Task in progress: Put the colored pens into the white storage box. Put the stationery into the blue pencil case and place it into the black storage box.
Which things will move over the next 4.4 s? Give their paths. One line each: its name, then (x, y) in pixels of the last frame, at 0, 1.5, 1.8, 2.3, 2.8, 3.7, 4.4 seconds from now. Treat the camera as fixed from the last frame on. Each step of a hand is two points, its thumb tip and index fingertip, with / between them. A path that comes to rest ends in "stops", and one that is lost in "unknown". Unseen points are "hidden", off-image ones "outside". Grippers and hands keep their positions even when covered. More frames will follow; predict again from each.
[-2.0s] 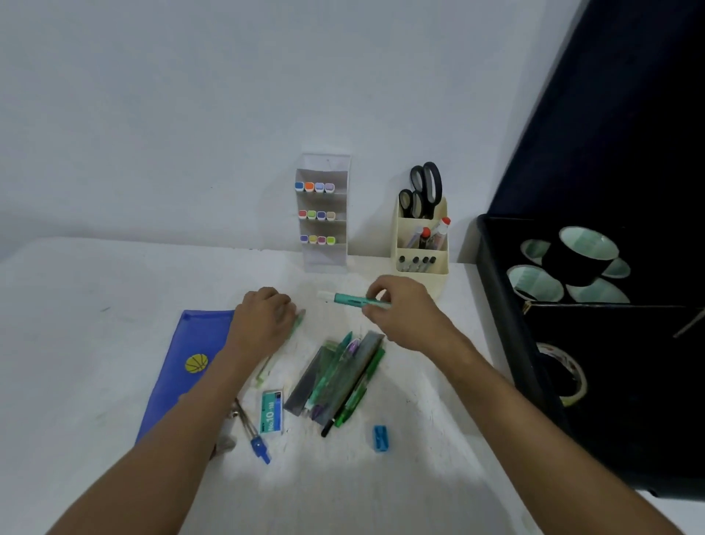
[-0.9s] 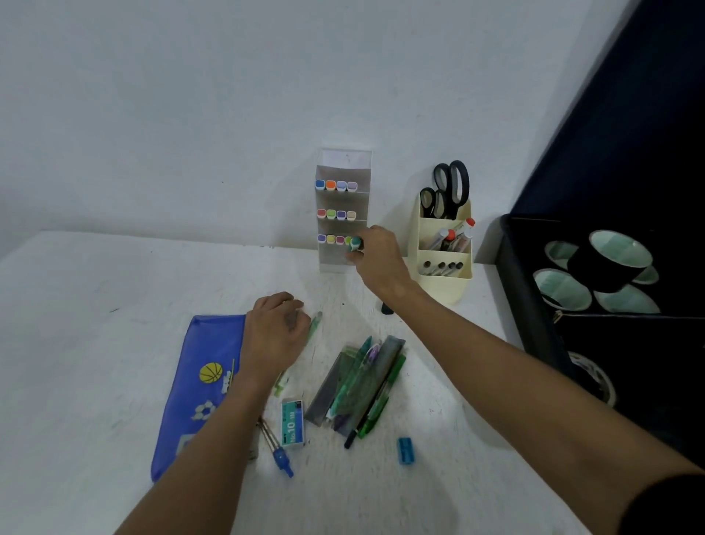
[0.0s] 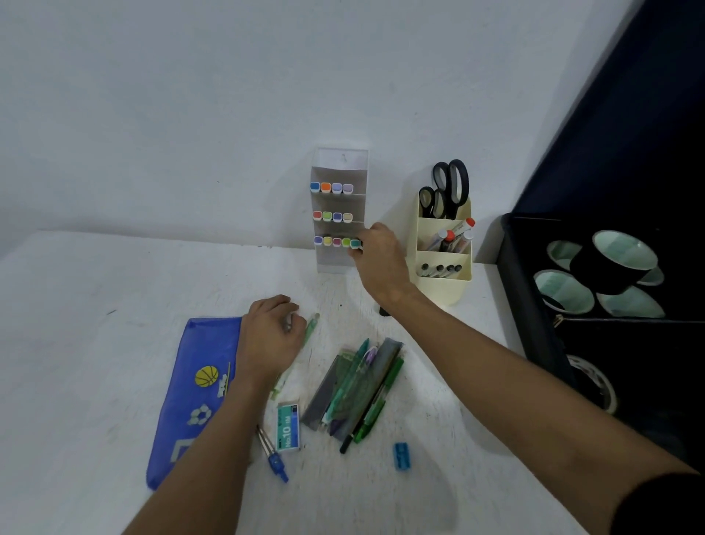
blue pencil case: (196, 392) (196, 392) (213, 403) (217, 359) (424, 362) (468, 382) (461, 376)
gray translucent ruler: (368, 387) (368, 387) (368, 387) (368, 387) (368, 387) (394, 351) (429, 337)
left hand: (296, 316)/(296, 312) (273, 285)/(287, 293) (206, 371)/(170, 387) (197, 316)/(187, 305) (423, 315)/(418, 327) (392, 358)/(377, 373) (413, 322)/(422, 338)
right hand: (350, 244)/(354, 239) (297, 356)/(293, 348) (254, 396)/(251, 389) (263, 335)/(265, 321) (425, 347)/(410, 313) (481, 351)/(466, 319) (472, 347)/(462, 315)

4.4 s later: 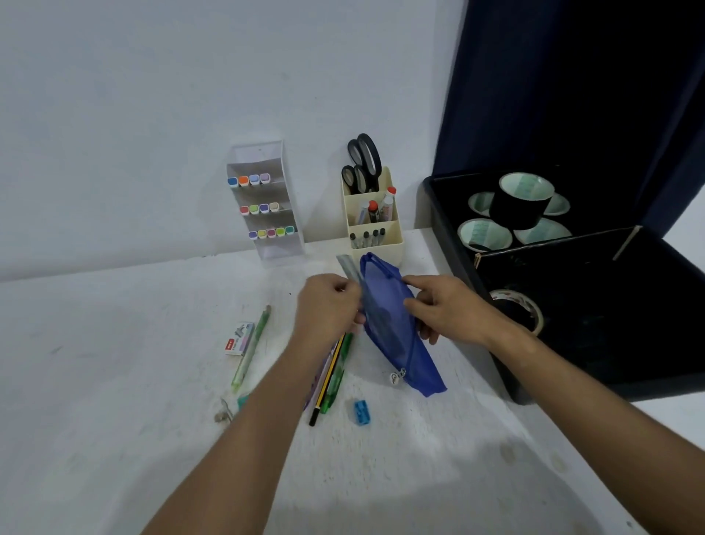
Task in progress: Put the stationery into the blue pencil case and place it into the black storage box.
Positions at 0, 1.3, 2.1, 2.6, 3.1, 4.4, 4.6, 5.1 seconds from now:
green translucent ruler: hidden (304, 326) (404, 342) (393, 331) (392, 332) (397, 332) (397, 332) hidden
yellow and black pencil: (327, 378) (327, 378) (327, 378) (327, 378) (333, 360) (412, 313) stops
dark green pen: (337, 373) (337, 373) (337, 373) (337, 373) (337, 373) (346, 370) (345, 367) (389, 311)
left hand: (350, 289)/(362, 302) (298, 329)/(294, 319) (395, 315)/(391, 340) (319, 372)/(318, 375) (334, 373)/(321, 379) (349, 370)/(337, 374) (348, 366)/(337, 370) (393, 306)/(385, 317)
right hand: (407, 299)/(396, 274) (414, 290)/(400, 282) (417, 291)/(398, 289) (419, 288)/(404, 285) (415, 291)/(406, 277) (419, 289)/(404, 288) stops

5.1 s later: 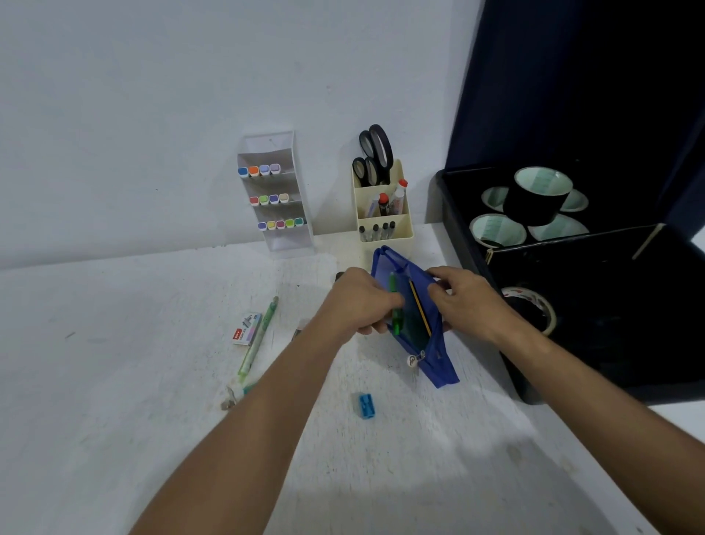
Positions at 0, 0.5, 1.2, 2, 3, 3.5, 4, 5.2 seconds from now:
dark green pen: (395, 304) (416, 309) (417, 310) (417, 307) (412, 308) (414, 307) (414, 307) hidden
purple pen: (324, 345) (324, 345) (323, 360) (408, 316) (396, 321) (402, 316) (408, 313) (403, 318)
teal and white pen: (322, 319) (322, 319) hidden hidden (320, 326) (367, 304) (398, 318) (397, 321)
light green pen: (258, 339) (258, 339) (258, 339) (258, 339) (258, 339) (258, 339) (258, 339) (277, 313)
left hand: (400, 300)/(392, 311) (358, 295)/(359, 293) (327, 352)/(325, 342) (400, 291)/(399, 302) (312, 338)/(307, 339) (370, 285)/(365, 295) (358, 296)/(357, 306) (275, 324)/(269, 329)
right hand: (432, 281)/(415, 282) (424, 283)/(413, 277) (431, 282)/(417, 283) (428, 284)/(415, 275) (411, 291)/(407, 274) (419, 285)/(409, 277) (419, 286)/(409, 278) (407, 293)/(405, 274)

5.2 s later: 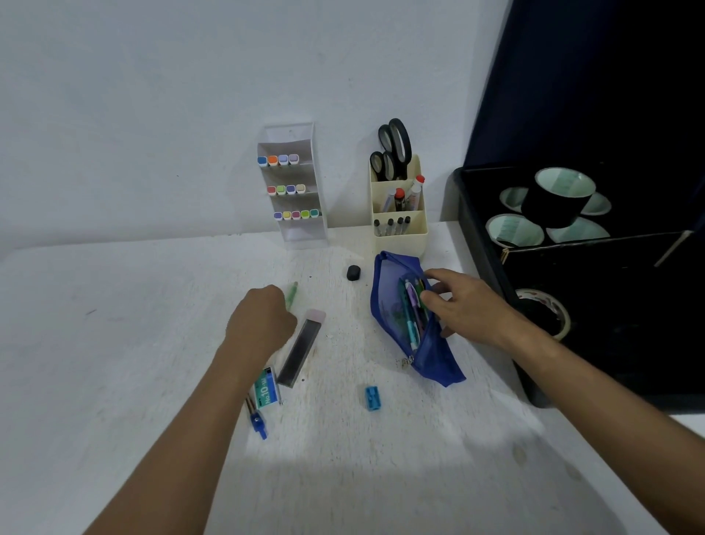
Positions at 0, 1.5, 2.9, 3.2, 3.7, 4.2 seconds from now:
light green pen: (289, 301) (421, 307) hidden hidden hidden hidden
flat case with pink cap: (301, 349) (301, 349) (429, 305) stops
small black sharpener: (354, 272) (354, 272) (355, 271) (355, 270) (359, 275) (401, 290)
left hand: (286, 312)/(280, 317) (312, 341)/(298, 347) (355, 270)/(347, 265) (364, 270)/(350, 263) (366, 273)/(357, 274) (407, 278)/(398, 285)
right hand: (419, 289)/(418, 270) (431, 285)/(426, 270) (435, 278)/(429, 268) stops

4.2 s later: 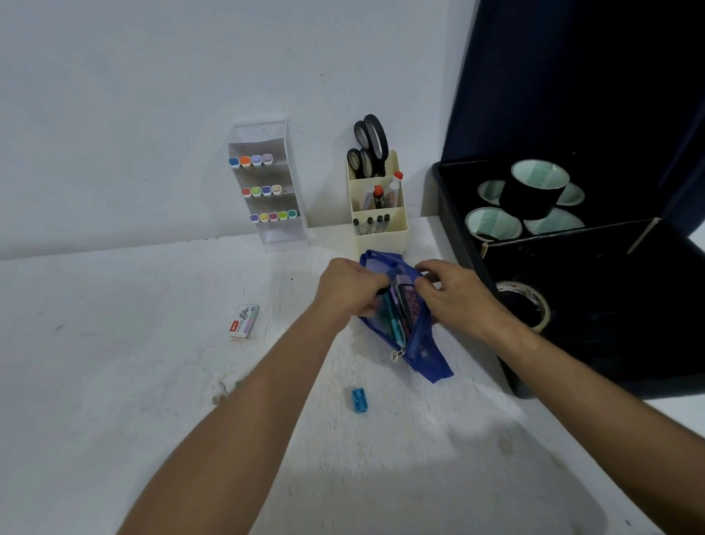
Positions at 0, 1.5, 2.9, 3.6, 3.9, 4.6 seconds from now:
blue pencil case: (403, 315) (398, 315) (343, 332) (342, 335) (351, 334) (356, 323)
teal and white pen: (393, 318) (390, 315) (325, 329) (327, 333) hidden hidden
flat case with pink cap: (409, 302) (406, 302) (343, 321) (344, 324) (347, 325) (364, 324)
small black sharpener: (383, 289) hidden hidden (322, 290) (323, 290) (327, 284)
metal compass with blue top: (221, 392) hidden (234, 423) (232, 376) (327, 336) (337, 318)
left hand: (389, 277)/(380, 284) (375, 325)/(366, 315) (228, 387)/(214, 401) (238, 346)/(225, 351) (323, 308)/(323, 318) (306, 306)/(307, 315)
right hand: (413, 273)/(410, 264) (405, 285)/(403, 266) (371, 294)/(351, 276) (358, 295)/(352, 281) (362, 291)/(356, 281) (379, 285)/(384, 289)

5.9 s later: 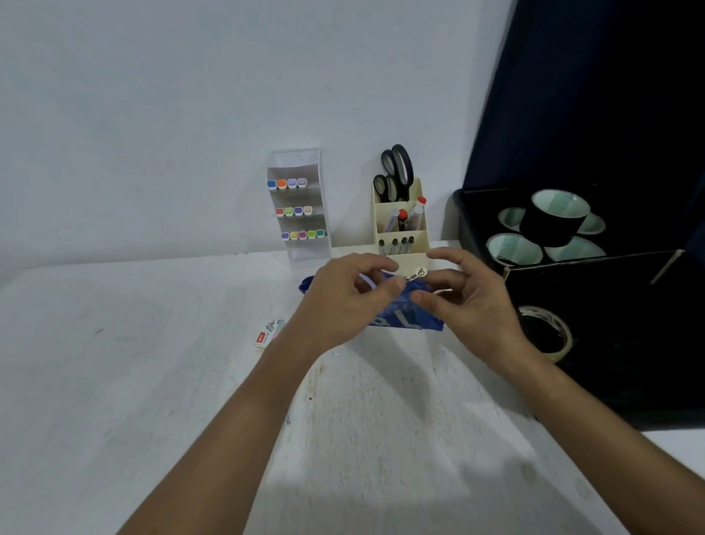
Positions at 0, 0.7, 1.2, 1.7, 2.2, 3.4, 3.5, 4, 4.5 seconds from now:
blue pencil case: (383, 303) (387, 295) (403, 293) (454, 272) (634, 293) (637, 347) (636, 350) (638, 356) (609, 369)
left hand: (399, 272)/(398, 263) (369, 260)/(373, 270) (353, 304)/(340, 284) (393, 224)/(393, 232) (572, 300)/(554, 275) (573, 365)/(580, 348) (573, 360)/(580, 345) (561, 352)/(569, 344) (438, 259)/(438, 250)
right hand: (411, 295)/(421, 255) (424, 277)/(428, 265) (451, 259)/(449, 245) (506, 256)/(497, 265) (680, 267)/(674, 241) (652, 331)/(651, 299) (612, 335)/(619, 310) (626, 347)/(633, 329) (474, 260)/(465, 239)

